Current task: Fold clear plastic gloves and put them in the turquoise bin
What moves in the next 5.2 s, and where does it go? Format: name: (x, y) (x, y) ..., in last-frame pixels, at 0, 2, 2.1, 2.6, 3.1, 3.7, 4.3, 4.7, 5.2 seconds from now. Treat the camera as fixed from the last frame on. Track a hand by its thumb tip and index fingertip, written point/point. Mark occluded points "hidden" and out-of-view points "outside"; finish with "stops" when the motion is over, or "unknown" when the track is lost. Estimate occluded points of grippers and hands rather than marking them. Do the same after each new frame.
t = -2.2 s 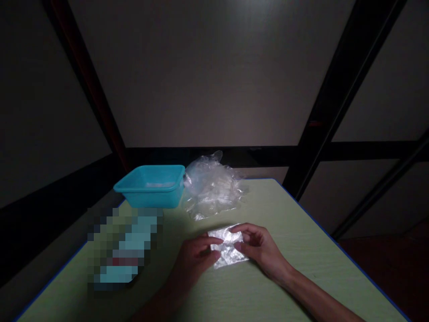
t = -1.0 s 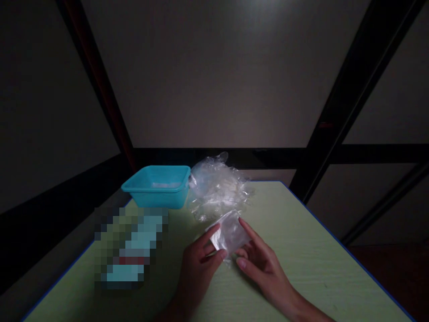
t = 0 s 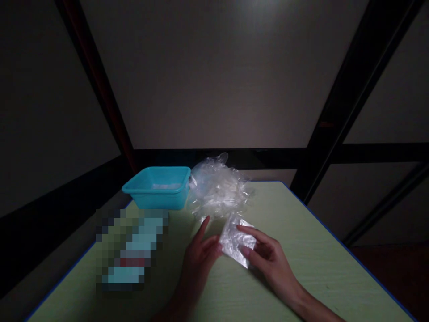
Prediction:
folded clear plastic glove: (237, 241) (216, 245) (215, 243) (210, 238) (214, 229) (204, 188) (167, 168) (157, 180) (160, 189)
left hand: (225, 244)/(208, 219) (214, 223)/(213, 231) (213, 222)/(213, 229) (202, 211)/(209, 220) (173, 199)/(180, 190) (175, 202)/(184, 192) (182, 205)/(187, 195) stops
right hand: (239, 249)/(235, 230) (228, 254)/(215, 247) (226, 252)/(213, 245) (223, 247)/(210, 237) (226, 235)/(217, 226) (211, 194)/(206, 187) (175, 172)/(175, 176) (169, 181)/(163, 187) (168, 188)/(160, 193)

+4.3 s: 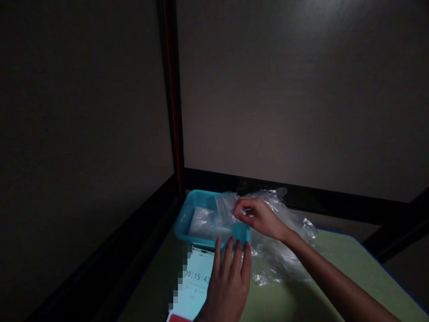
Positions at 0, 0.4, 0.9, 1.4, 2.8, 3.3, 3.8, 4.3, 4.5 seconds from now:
folded clear plastic glove: (229, 209) (210, 215) (209, 222) (205, 224) (205, 222) (204, 223) (206, 223) (206, 221) (209, 220)
right hand: (236, 214)/(236, 220) (222, 217)/(215, 223) (216, 221)/(208, 227) (213, 224)/(205, 232) (212, 238)/(197, 236) (213, 239)/(196, 235) (216, 229)/(200, 224) (219, 221)/(202, 218) (227, 215)/(211, 212)

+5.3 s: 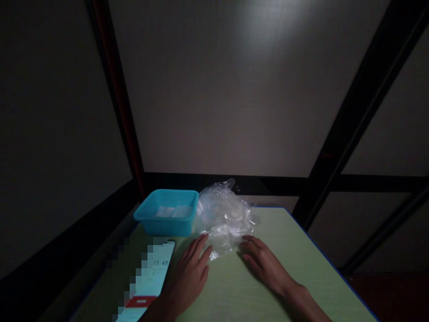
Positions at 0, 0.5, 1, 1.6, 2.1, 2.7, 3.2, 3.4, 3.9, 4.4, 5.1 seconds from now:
clear plastic glove: (223, 241) (226, 241) (227, 249) (228, 268) (235, 299) (238, 309) (238, 319) (238, 315) (232, 298) (246, 294) (241, 299)
left hand: (199, 260)/(211, 247) (205, 272)/(215, 267) (200, 273)/(217, 262) (206, 263)/(203, 259) (210, 265)/(206, 270) (213, 275)/(205, 253) (212, 282)/(203, 242) (214, 294)/(217, 255) (212, 279)/(207, 249) outside/(231, 321) (216, 309)/(220, 270)
right hand: (245, 255)/(237, 251) (242, 262)/(239, 250) (249, 268)/(237, 263) (254, 266)/(247, 249) (254, 280)/(249, 256) (257, 284)/(246, 253) (258, 302)/(239, 262) (256, 288)/(239, 261) (246, 281)/(234, 276) (253, 272)/(244, 263) outside/(227, 268)

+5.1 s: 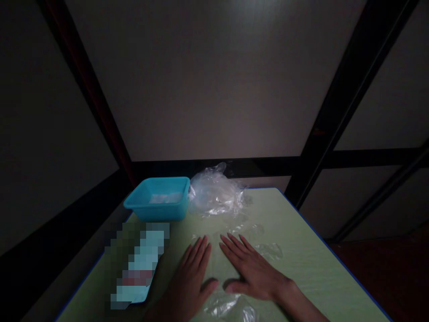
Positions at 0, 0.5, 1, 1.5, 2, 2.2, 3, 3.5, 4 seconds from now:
clear plastic glove: (231, 268) (235, 268) (240, 274) (244, 280) (230, 268) (230, 266) (230, 275) (233, 266) (227, 264)
left hand: (210, 278)/(213, 247) (213, 283)/(212, 247) (215, 296)/(218, 254) (216, 294)/(219, 253) (205, 268)/(212, 243) (211, 275)/(216, 249) outside/(213, 295) (200, 311)/(209, 288) (191, 299)/(197, 272)
right hand: (224, 293)/(219, 244) (243, 267)/(240, 228) (220, 271)/(218, 236) (248, 234)/(248, 217) (216, 265)/(214, 239) (215, 289)/(215, 255) outside (248, 275)/(245, 283) (244, 265)/(239, 259)

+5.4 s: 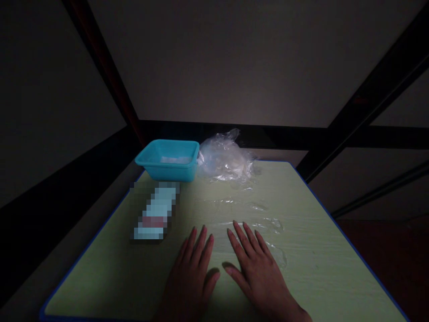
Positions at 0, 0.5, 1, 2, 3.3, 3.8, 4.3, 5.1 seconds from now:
clear plastic glove: (236, 223) (236, 223) (236, 226) (238, 226) (241, 227) (241, 227) (240, 222) (243, 180)
left hand: (213, 268)/(215, 238) (213, 266)/(216, 238) (219, 249)/(223, 222) (222, 219)/(225, 203) (231, 226)/(237, 217) (228, 234)/(231, 210) (217, 212)/(219, 201) (205, 173)/(205, 176)
right hand: (226, 266)/(226, 232) (241, 259)/(243, 227) (247, 230)/(243, 206) (248, 203)/(248, 189) (249, 188)/(250, 178) (254, 191)/(256, 184) (259, 184)/(261, 179) (306, 172)/(309, 174)

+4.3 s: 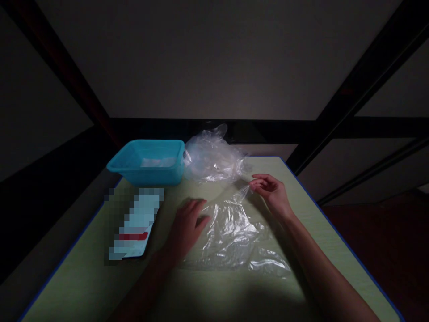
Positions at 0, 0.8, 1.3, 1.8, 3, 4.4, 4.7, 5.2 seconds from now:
clear plastic glove: (231, 227) (230, 188) (238, 233) (239, 237) (235, 233) (237, 228) (235, 227) (231, 226)
left hand: (206, 217)/(209, 205) (186, 182)/(187, 185) (203, 245)/(204, 256) (220, 222)/(226, 206) (197, 225)/(195, 204) (242, 224)/(241, 205) (224, 222)/(225, 204) (190, 219)/(193, 201)
right hand: (250, 185)/(251, 179) (299, 176)/(302, 177) (297, 312)/(282, 298) (229, 214)/(216, 200) (257, 211)/(254, 194) (251, 216)/(248, 198) (251, 216)/(249, 199) (258, 219)/(253, 200)

